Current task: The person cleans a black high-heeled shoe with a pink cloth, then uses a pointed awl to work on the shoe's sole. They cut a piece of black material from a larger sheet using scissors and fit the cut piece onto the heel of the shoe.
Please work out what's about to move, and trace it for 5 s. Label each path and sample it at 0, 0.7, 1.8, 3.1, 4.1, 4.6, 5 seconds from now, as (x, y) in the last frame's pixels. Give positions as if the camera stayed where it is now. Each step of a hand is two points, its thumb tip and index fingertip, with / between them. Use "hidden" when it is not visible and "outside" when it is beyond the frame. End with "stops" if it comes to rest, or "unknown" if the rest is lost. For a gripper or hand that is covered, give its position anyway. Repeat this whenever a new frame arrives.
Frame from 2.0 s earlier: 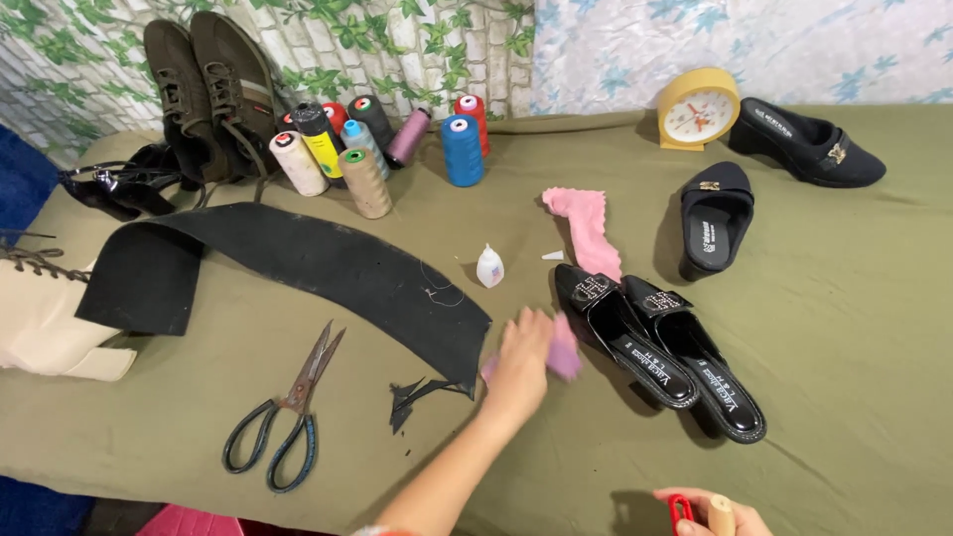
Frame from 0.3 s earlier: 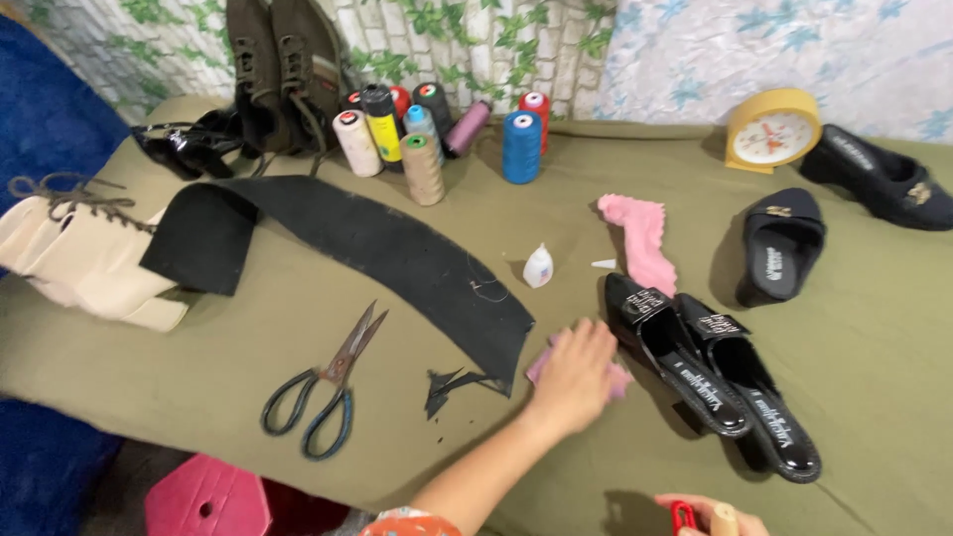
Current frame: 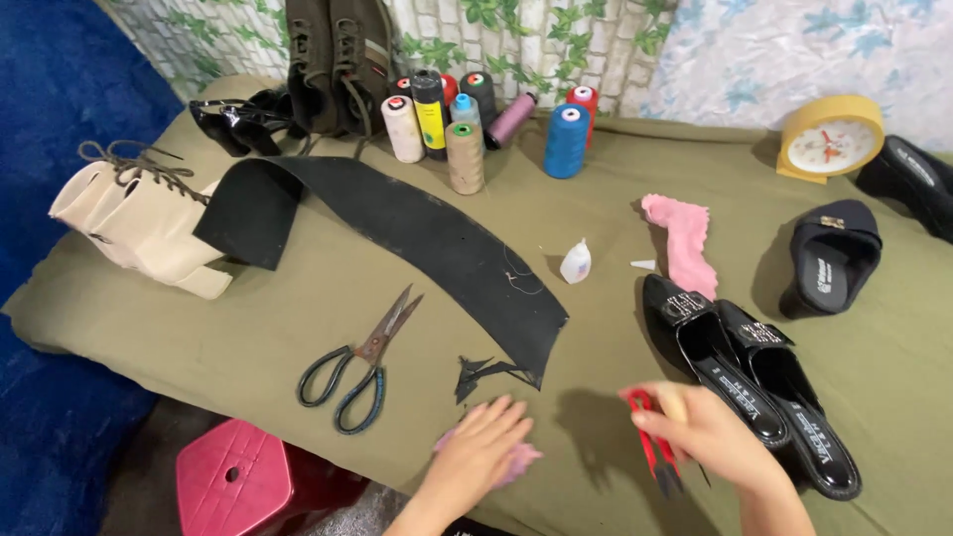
crumpled pink and purple cloth: (496, 454) (414, 310) (465, 299) (464, 277) (467, 306) stops
red thread snips: (652, 439) (585, 356) (582, 342) stops
awl with wooden handle: (677, 415) (592, 319) (615, 320) stops
glossy black heeled mule with buckle: (712, 362) (712, 362) (712, 362) (712, 362) (694, 343) (594, 403) (507, 424)
glossy black heeled mule with buckle: (789, 399) (789, 399) (789, 399) (784, 373) (803, 395) stops
left hand: (520, 463)/(534, 425) (414, 294)/(429, 306) (452, 282)/(461, 295) (456, 279)/(467, 297) (397, 370)/(380, 333) (528, 466)/(523, 360) (506, 465)/(491, 359)
right hand: (636, 415)/(623, 401) (578, 330)/(597, 327) (835, 423)/(842, 404) (758, 375)/(773, 349) (708, 398)/(743, 351) (653, 442)/(618, 340) (525, 433)/(509, 394)

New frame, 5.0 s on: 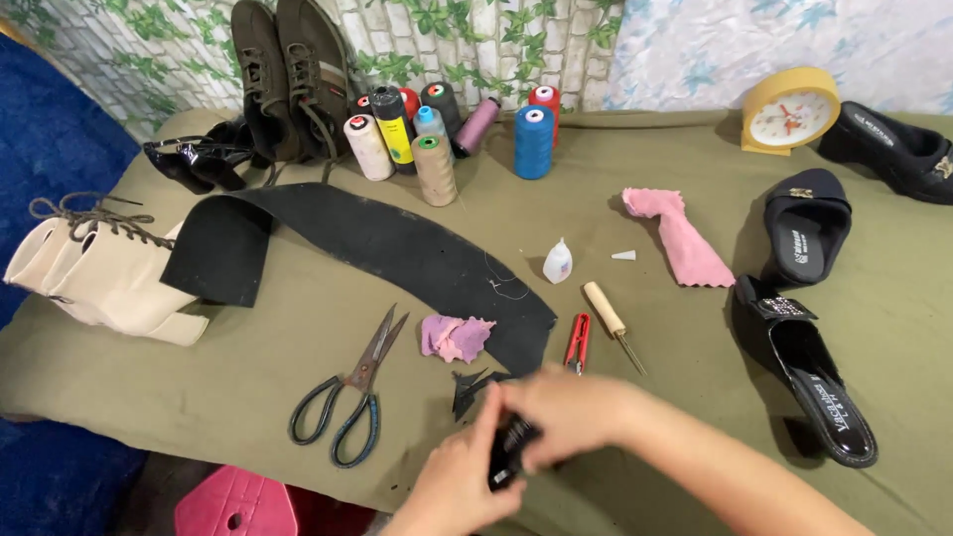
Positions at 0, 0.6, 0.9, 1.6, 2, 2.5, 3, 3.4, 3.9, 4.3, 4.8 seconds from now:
crumpled pink and purple cloth: (456, 337) (456, 337) (456, 337) (456, 337) (456, 337) (456, 337) (456, 337) (456, 337) (456, 337) (382, 307) (376, 312)
red thread snips: (576, 344) (576, 344) (576, 344) (576, 344) (576, 344) (589, 342) stops
glossy black heeled mule with buckle: (511, 444) (488, 435) (474, 420) (463, 370) (414, 367) (441, 418) (482, 392) (484, 395) (472, 407) (472, 407) (472, 393)
left hand: (515, 487)/(487, 379) (483, 391)/(480, 381) (512, 410)/(477, 339) (486, 380)/(479, 306) (452, 370)/(426, 287) (472, 411)/(461, 332) (508, 412)/(498, 337) (512, 416)/(498, 340) (478, 351)/(477, 298) (391, 317)/(393, 306) (372, 358)/(359, 315)
right hand: (531, 454)/(509, 415) (564, 418)/(548, 416) (568, 430)/(556, 418) (554, 394)/(541, 379) (473, 390)/(476, 379) (575, 381)/(567, 379) (605, 381)/(594, 381) (610, 384)/(599, 382) (582, 354)/(572, 345) (559, 396)/(552, 393) (499, 360)/(537, 320)

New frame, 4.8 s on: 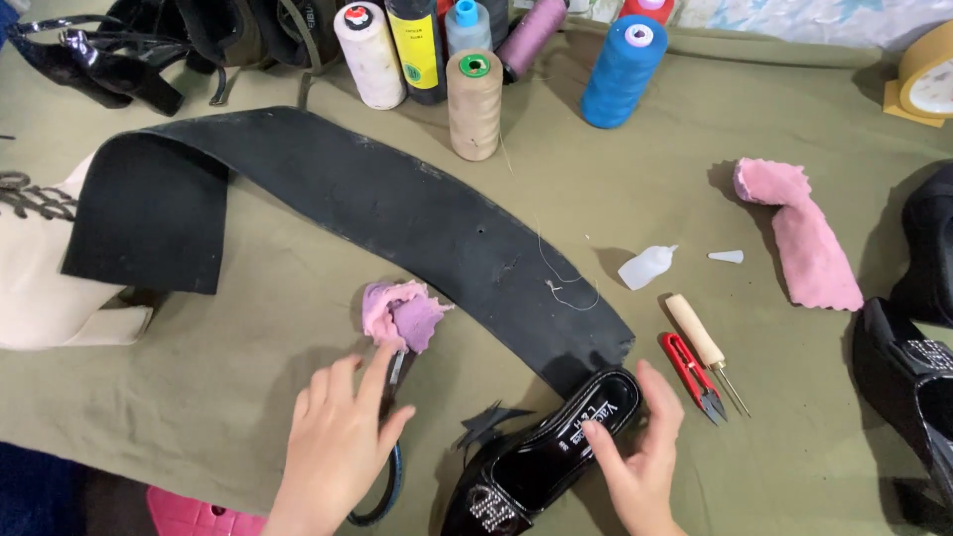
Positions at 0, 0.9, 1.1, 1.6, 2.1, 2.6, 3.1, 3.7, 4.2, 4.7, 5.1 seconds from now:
red thread snips: (692, 375) (692, 375) (692, 375) (692, 375) (692, 375) (706, 382) (742, 328) stops
awl with wooden handle: (701, 341) (701, 341) (701, 341) (701, 341) (701, 341) (702, 340) (756, 288) stops
glossy black heeled mule with buckle: (545, 459) (542, 452) (544, 454) (543, 464) (620, 482) (597, 484) (631, 489) (626, 478) stops
long black rubber sheet: (380, 194) (382, 196) (384, 196) (403, 200) (448, 241) stops
left hand: (407, 409)/(387, 347) (558, 363)/(601, 281) (601, 336)/(606, 287) (608, 361)/(595, 345) outside/(649, 424) outside/(608, 439) outside/(656, 470) outside/(645, 460) outside/(650, 456) stops
right hand: (591, 427)/(649, 376) (589, 422)/(655, 388) (592, 422)/(663, 390) (593, 434)/(665, 375) (675, 464)/(731, 387) (721, 431)/(749, 363) (759, 385)/(749, 368) (693, 380)/(700, 342) (798, 422)/(777, 414) (786, 477)/(774, 467) (734, 494)/(723, 460)

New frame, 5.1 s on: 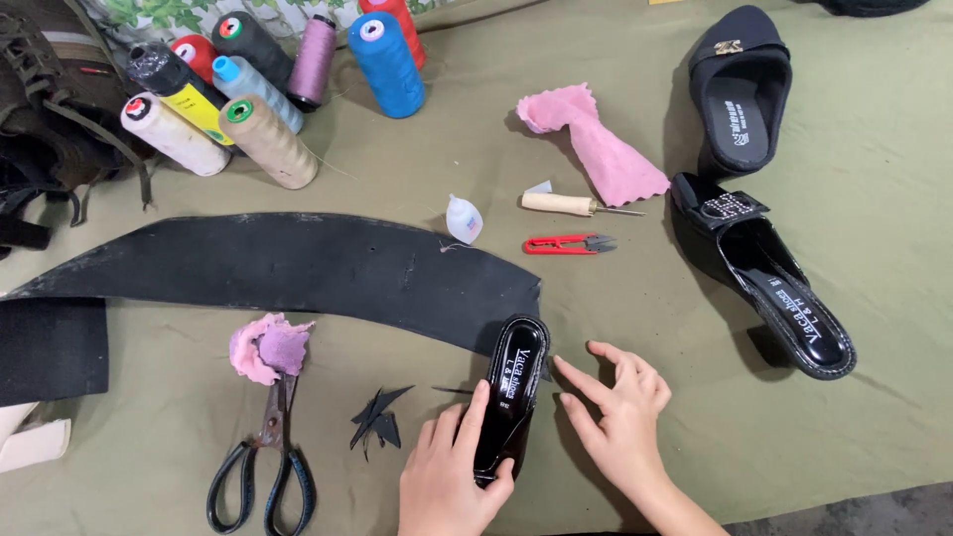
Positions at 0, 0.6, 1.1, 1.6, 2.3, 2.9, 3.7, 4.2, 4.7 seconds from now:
glossy black heeled mule with buckle: (505, 408) (506, 412) (507, 416) (513, 427) (515, 414) (513, 413) (503, 409) stops
left hand: (504, 465)/(482, 383) (505, 466)/(484, 387) (504, 466)/(483, 386) (513, 472)/(489, 392) (516, 467)/(493, 390) (510, 466)/(487, 388) (502, 466)/(477, 385) (502, 472)/(477, 392) (518, 491)/(478, 385)
right hand: (566, 393)/(553, 367) (567, 394)/(545, 374) (570, 395)/(544, 379) (591, 400)/(564, 382) (625, 399)/(600, 384) (608, 381)/(593, 362) unknown

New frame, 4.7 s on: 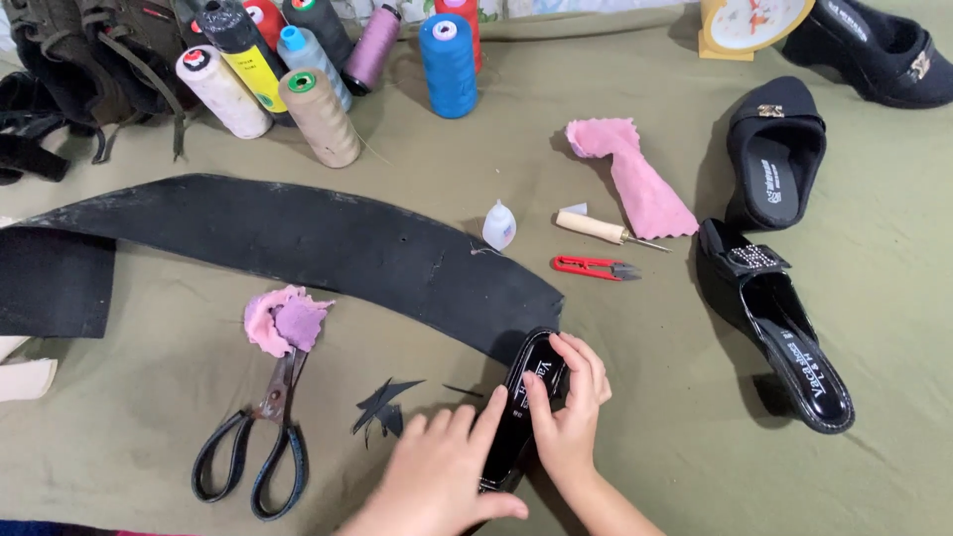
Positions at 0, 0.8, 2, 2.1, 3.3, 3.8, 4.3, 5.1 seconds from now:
awl with wooden handle: (600, 229) (617, 235) (491, 376) (491, 377) (487, 396) (480, 393) (493, 372) (491, 398)
left hand: (525, 498)/(498, 389) (587, 245)/(587, 239) (469, 381)/(474, 351) (465, 383)/(474, 350) (455, 415)/(468, 376) (450, 408)/(464, 370) (459, 388)/(475, 349) (459, 411)/(475, 379)
right hand: (530, 375)/(552, 341) (529, 378)/(584, 347) (531, 376)/(567, 344) stops

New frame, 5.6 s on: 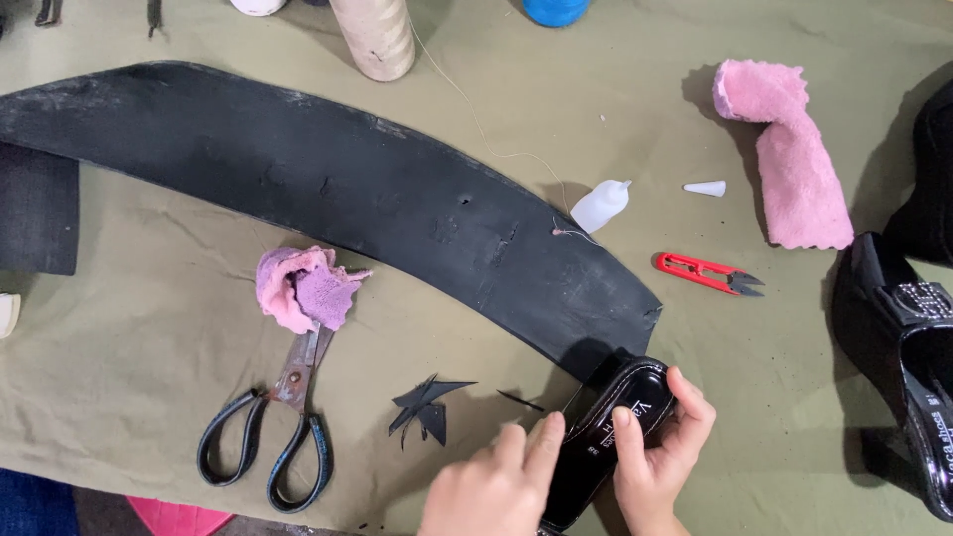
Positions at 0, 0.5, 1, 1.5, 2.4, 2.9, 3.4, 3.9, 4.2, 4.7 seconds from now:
awl with wooden handle: (554, 420) (472, 381) (473, 363) (539, 406) (542, 444) (544, 421) (533, 464) (534, 466) (529, 456) (543, 448)
left hand: (523, 455)/(549, 415) (454, 401)/(439, 373) (462, 384)/(441, 368) (565, 422)/(554, 402) (567, 440)/(563, 431) (571, 416)/(572, 409) (556, 454)/(557, 451) (554, 460)/(556, 458) (554, 447)/(557, 443) (565, 442)/(567, 438)

